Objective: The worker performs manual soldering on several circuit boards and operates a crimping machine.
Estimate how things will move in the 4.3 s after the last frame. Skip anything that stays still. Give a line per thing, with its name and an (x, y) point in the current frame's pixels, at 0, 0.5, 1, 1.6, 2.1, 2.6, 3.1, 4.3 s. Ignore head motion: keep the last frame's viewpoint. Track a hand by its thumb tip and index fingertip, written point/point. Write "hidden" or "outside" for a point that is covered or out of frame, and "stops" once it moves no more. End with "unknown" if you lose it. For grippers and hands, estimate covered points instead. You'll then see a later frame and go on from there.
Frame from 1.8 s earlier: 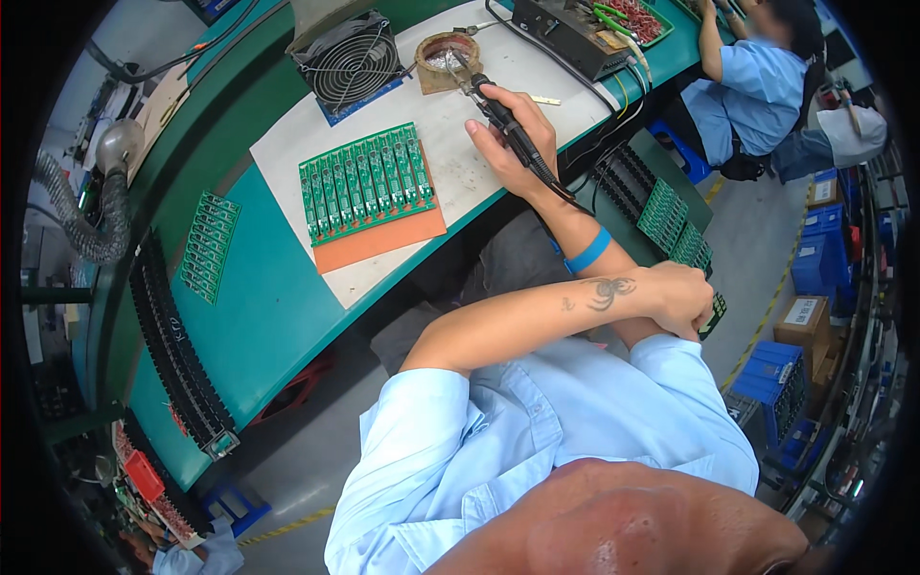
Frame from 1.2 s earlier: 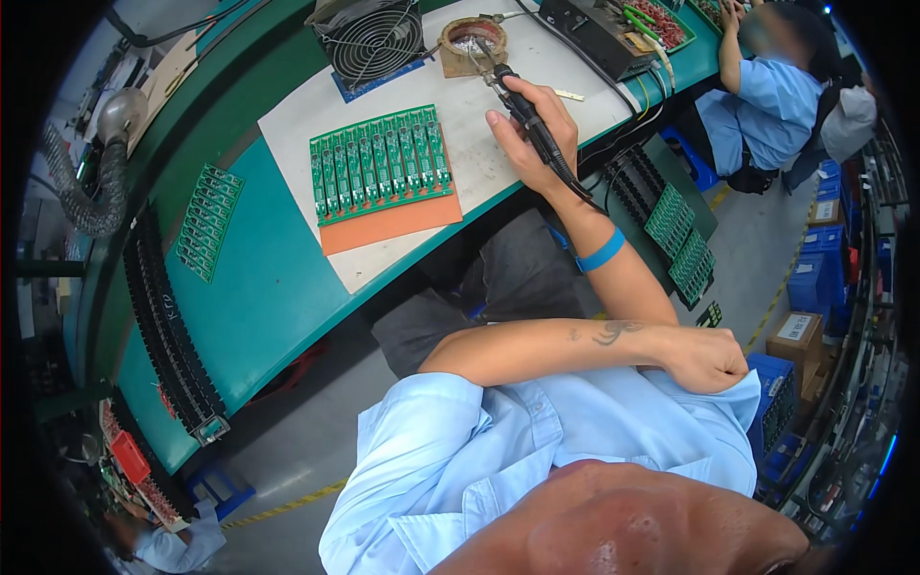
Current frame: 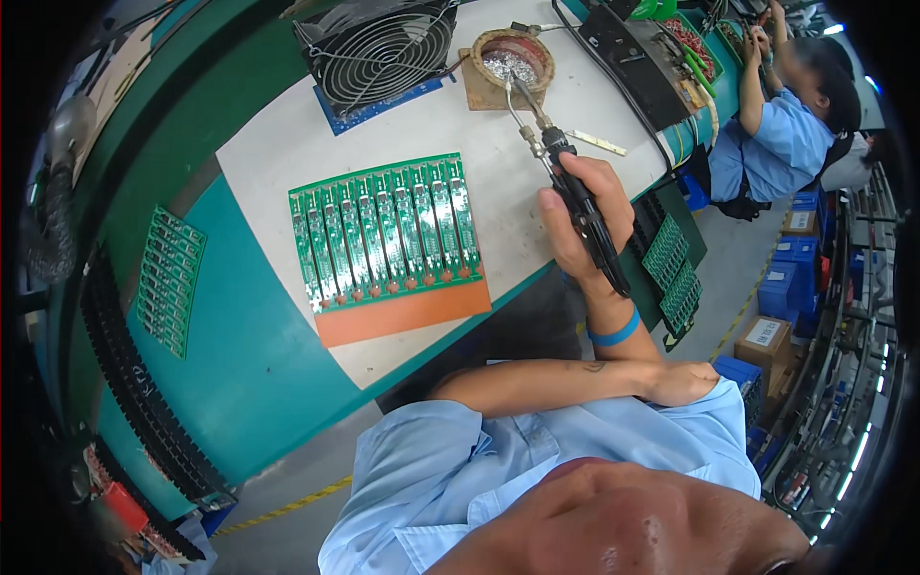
black soldering iron: (575, 197) (585, 203) (576, 206) (566, 209) (577, 194) (567, 198) (595, 220) (589, 232)
left hand: (718, 397)/(700, 412) (718, 406)/(703, 423) (710, 407)/(704, 420) (671, 424)/(669, 425) (589, 391)/(595, 369) (498, 332)/(494, 298) (451, 280)/(430, 222) (424, 228)/(438, 181)

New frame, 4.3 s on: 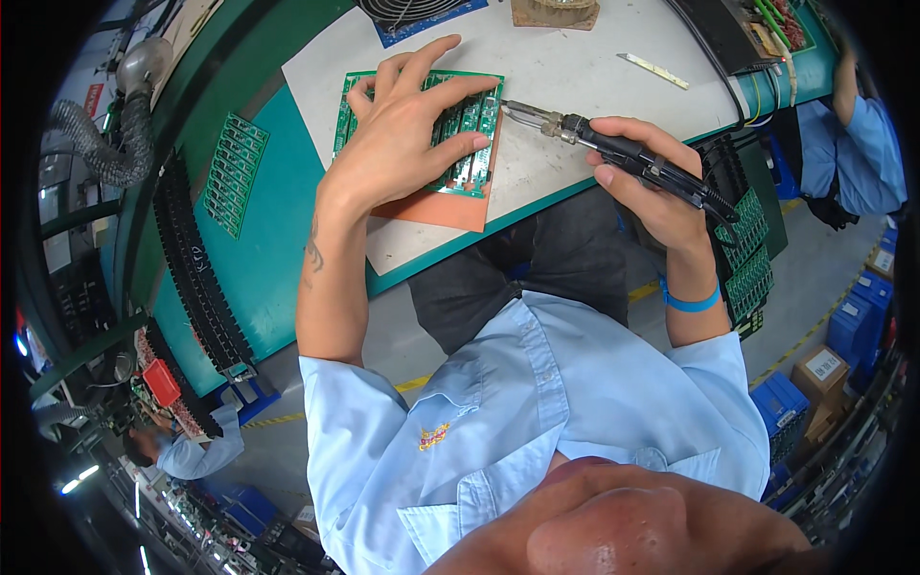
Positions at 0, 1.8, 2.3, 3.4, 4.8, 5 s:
black soldering iron: (632, 155) (641, 68) (643, 74) (584, 203) (574, 193) (583, 187)
green circuit board panel: (424, 132) (408, 127) (399, 129) hidden (412, 131) (411, 131)
orange fixture plate: (428, 200) (342, 185) (337, 154) hidden (358, 166) (357, 166)
left hand: (470, 134)/(486, 91) (480, 193)/(441, 126) (339, 186)/(309, 140) unknown
right hand: (597, 174)/(593, 127) (609, 68)/(621, 31) (598, 66)/(610, 30) (562, 234)/(547, 178) (555, 220)/(538, 168) (555, 216)/(541, 162)

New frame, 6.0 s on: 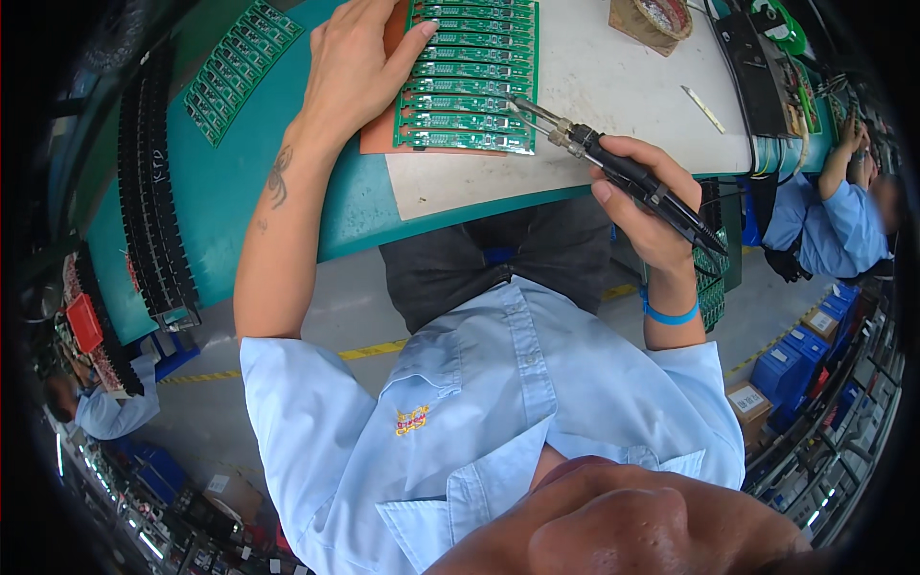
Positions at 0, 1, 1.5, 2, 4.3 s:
black soldering iron: (630, 175) (661, 174) (640, 180) (660, 169) (637, 142)
right hand: (595, 191)/(602, 141) (630, 191)/(645, 137) (606, 199)/(611, 148) (627, 188)/(638, 136) (607, 167)/(610, 115)

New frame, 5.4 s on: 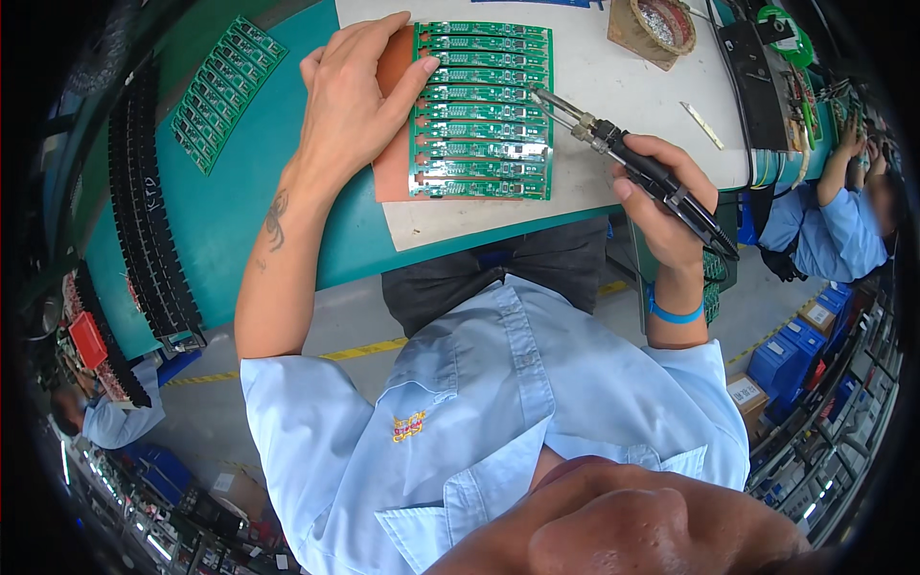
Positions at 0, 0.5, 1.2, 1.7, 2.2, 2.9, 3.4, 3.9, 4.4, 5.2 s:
black soldering iron: (647, 172) (643, 168) (640, 147) (639, 149) (712, 130) (687, 144) (667, 155) (698, 143) (656, 142) (666, 138)
right hand: (614, 188)/(626, 134) (610, 186)/(619, 133) (610, 166)/(620, 115) (610, 170)/(618, 117) (668, 130)/(706, 93) unknown

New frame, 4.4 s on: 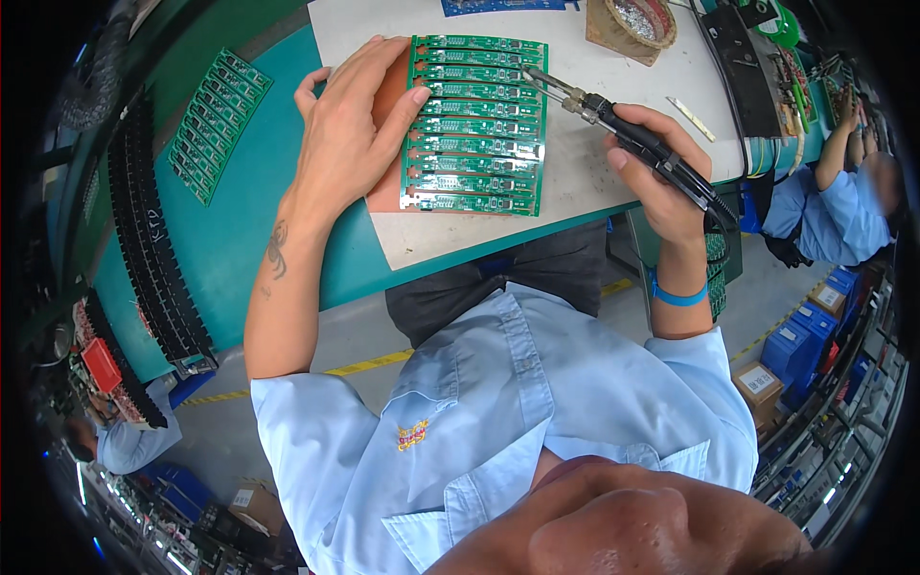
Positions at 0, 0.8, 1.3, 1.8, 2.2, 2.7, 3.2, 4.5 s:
black soldering iron: (641, 141) (651, 136) (637, 126) (638, 127) (690, 114) (689, 130) (690, 127) (665, 42)
green circuit board panel: (476, 125) (476, 125) (477, 125) (477, 125) (474, 124) (446, 99) (307, 74) outside
orange fixture plate: (395, 128) (394, 128) (393, 129) (393, 129) (391, 126) (438, 106) stops
right hand: (611, 162)/(616, 108) (613, 151)/(620, 101) (605, 145)/(611, 94) (607, 143)/(613, 93) (652, 113)/(675, 77) (654, 104)/(680, 79) (657, 103)/(675, 76) (584, 85)/(588, 67)

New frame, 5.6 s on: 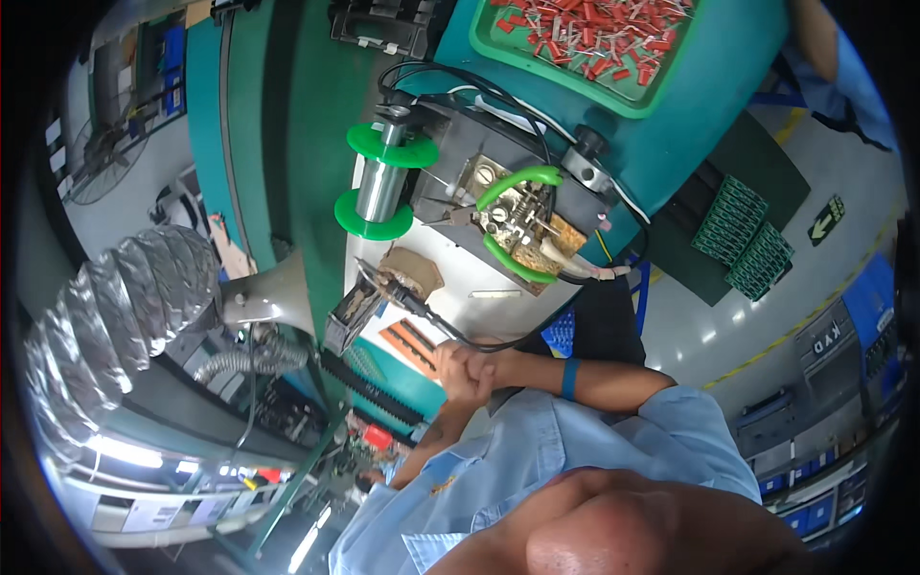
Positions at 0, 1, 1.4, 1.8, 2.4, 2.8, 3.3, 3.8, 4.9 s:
right hand: (456, 372)/(447, 369) (450, 378)/(440, 371) (465, 377)/(454, 369) (468, 373)/(457, 363) (467, 372)/(455, 358) (466, 369)/(454, 354) (466, 367)/(454, 349) (461, 366)/(448, 349) (449, 358)/(437, 346)

